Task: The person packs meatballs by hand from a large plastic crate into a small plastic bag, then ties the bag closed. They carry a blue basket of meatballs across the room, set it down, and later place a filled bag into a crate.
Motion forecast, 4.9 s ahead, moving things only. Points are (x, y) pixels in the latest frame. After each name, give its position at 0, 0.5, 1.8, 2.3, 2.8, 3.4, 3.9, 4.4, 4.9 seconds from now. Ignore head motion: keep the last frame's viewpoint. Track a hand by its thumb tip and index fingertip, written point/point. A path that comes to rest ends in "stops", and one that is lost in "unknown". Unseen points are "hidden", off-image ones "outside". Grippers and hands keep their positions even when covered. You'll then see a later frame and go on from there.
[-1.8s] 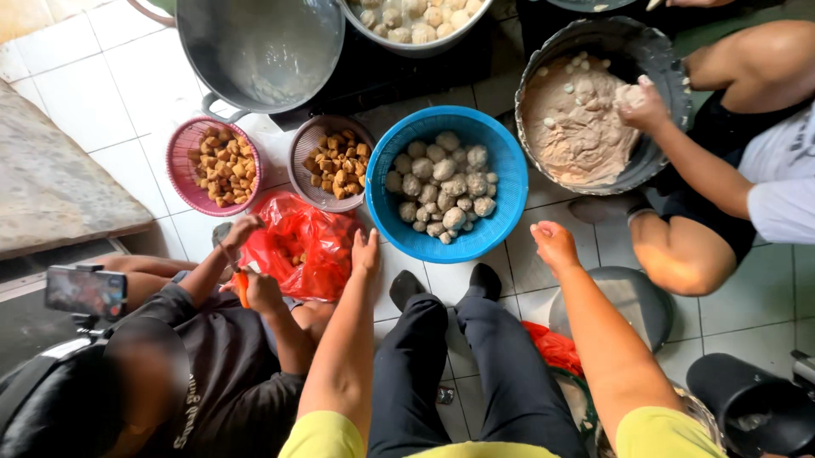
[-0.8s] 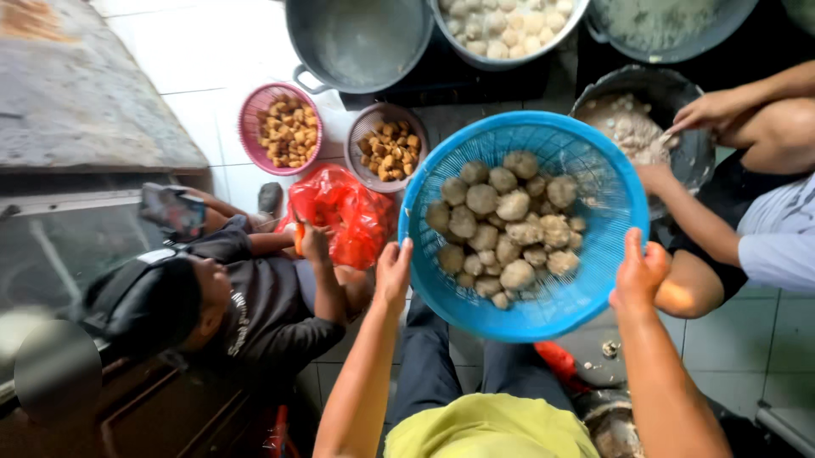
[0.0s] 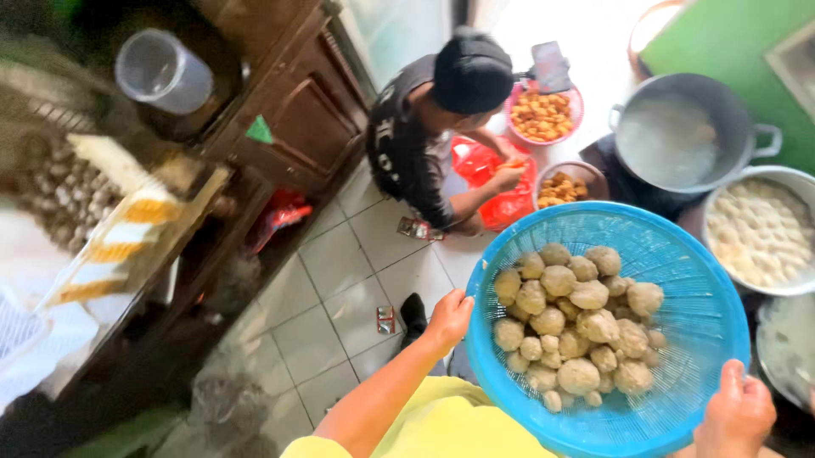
blue plastic colander basket: (606, 329) (293, 258) outside outside outside outside outside (36, 218) (332, 349)
batch of large meatballs: (577, 326) (311, 266) outside outside outside (15, 305) stops
left hand: (471, 297)/(467, 307) (197, 352)/(210, 367) outside (6, 364)/outside (64, 326)/(64, 314) (31, 321)/(43, 292) (63, 321)/(70, 303) (79, 335)/(85, 306) (207, 313)/(233, 289)
right hand: (735, 359)/(721, 372) (393, 188)/(410, 196) outside outside outside outside unknown

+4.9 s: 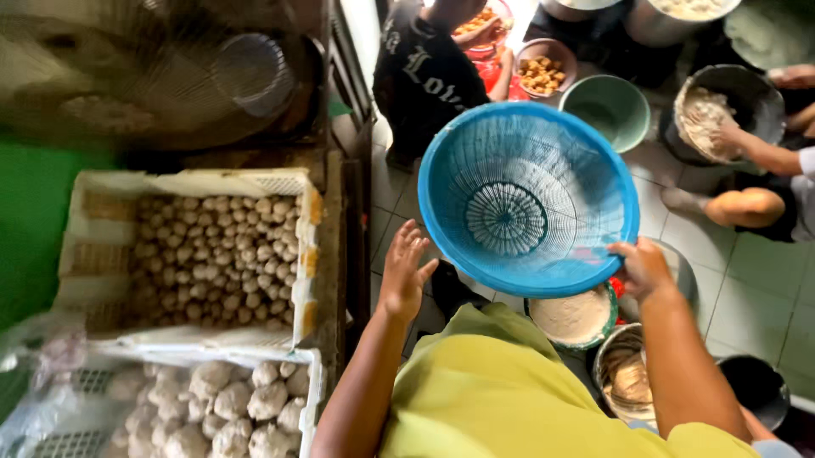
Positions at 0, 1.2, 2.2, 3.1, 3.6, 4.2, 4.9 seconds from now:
blue plastic colander basket: (527, 200) (617, 247) (627, 89) (573, 110) hidden hidden hidden
clear empty plastic bag: (45, 375) (45, 375) (45, 375) (45, 375) (45, 375) (45, 375) outside
left hand: (417, 240)/(410, 225) (441, 202)/(446, 175) (505, 131)/(505, 126) (403, 214)/(393, 201) (278, 445)/(255, 453) outside outside
right hand: (603, 237)/(605, 225) (617, 283)/(630, 290) (622, 128)/(619, 141) (517, 224)/(520, 221) (398, 210)/(391, 201) (233, 330)/(215, 323) (30, 433)/(28, 404)

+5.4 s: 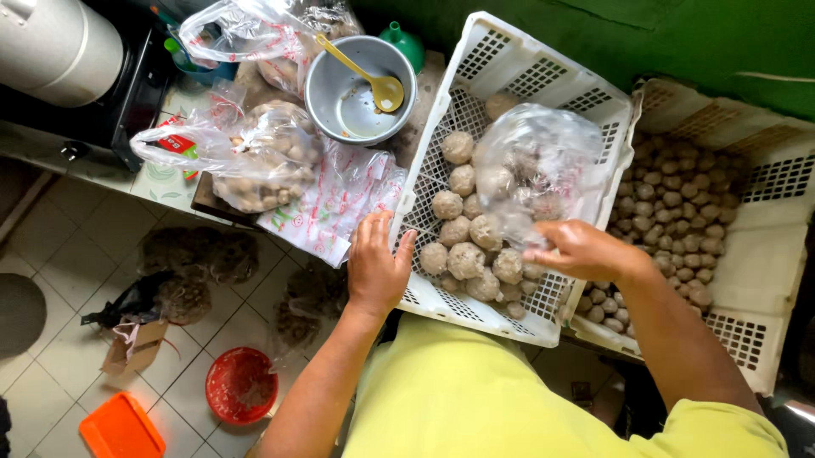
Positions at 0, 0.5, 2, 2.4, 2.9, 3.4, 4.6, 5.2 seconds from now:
clear empty plastic bag: (535, 168) (494, 99) (497, 178) (506, 116) (493, 232) (463, 211) (535, 183) (545, 109)
left hand: (412, 233)/(388, 212) (412, 227)/(384, 206) (482, 246)/(467, 208) (414, 223)/(394, 202) (417, 227)/(402, 215) (416, 224)/(403, 213) stops
right hand: (532, 250)/(527, 231) (493, 138)/(493, 123) (467, 188)/(473, 162) (481, 116)/(478, 107) (475, 251)/(491, 225) (437, 229)/(449, 213) (533, 198)/(531, 167) (550, 110)/(540, 81)

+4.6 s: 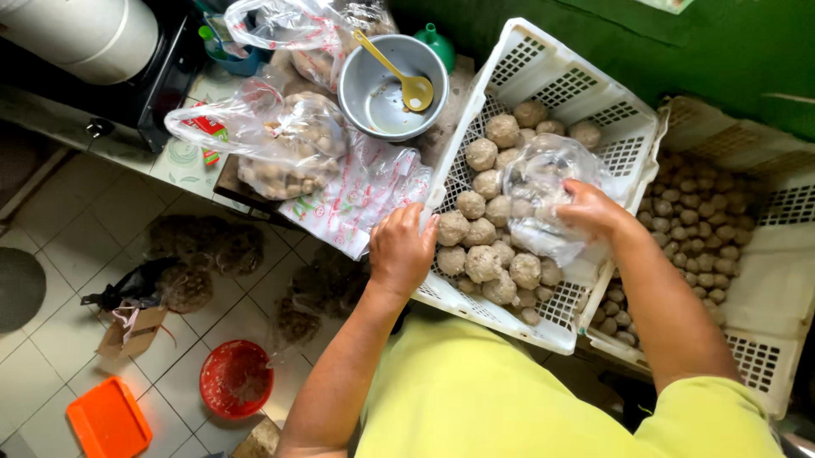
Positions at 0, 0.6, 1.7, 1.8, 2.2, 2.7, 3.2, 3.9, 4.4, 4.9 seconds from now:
clear empty plastic bag: (554, 193) (570, 120) (554, 214) (541, 207) (549, 193) (607, 189) (546, 236) (499, 200) (537, 250) (505, 239)
right hand: (552, 207)/(552, 177) (581, 120)/(572, 91) (530, 245)/(537, 218) (519, 239)/(525, 206) (534, 192)/(522, 183) (603, 218)/(604, 195) (534, 287)/(525, 255) (485, 197)/(472, 180) (541, 293)/(546, 258) (477, 281)/(482, 240)

